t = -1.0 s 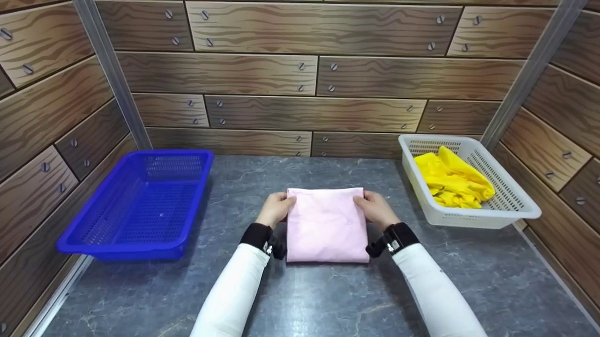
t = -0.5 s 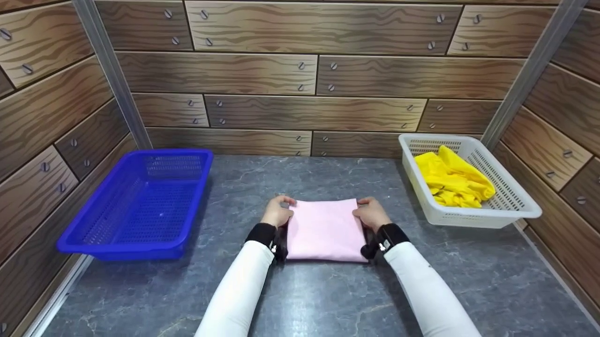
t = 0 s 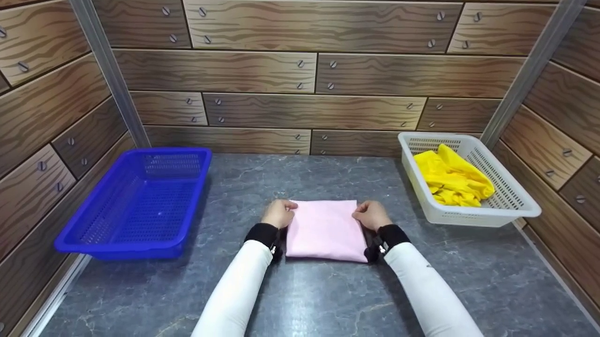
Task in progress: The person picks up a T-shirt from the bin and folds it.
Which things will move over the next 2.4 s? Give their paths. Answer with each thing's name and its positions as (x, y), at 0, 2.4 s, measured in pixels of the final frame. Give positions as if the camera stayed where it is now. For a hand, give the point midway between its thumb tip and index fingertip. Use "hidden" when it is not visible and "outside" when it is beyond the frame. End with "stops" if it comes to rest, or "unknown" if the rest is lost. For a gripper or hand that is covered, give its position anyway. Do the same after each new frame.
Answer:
pink folded T-shirt: (325, 230) (323, 197)
left hand: (303, 213) (326, 229)

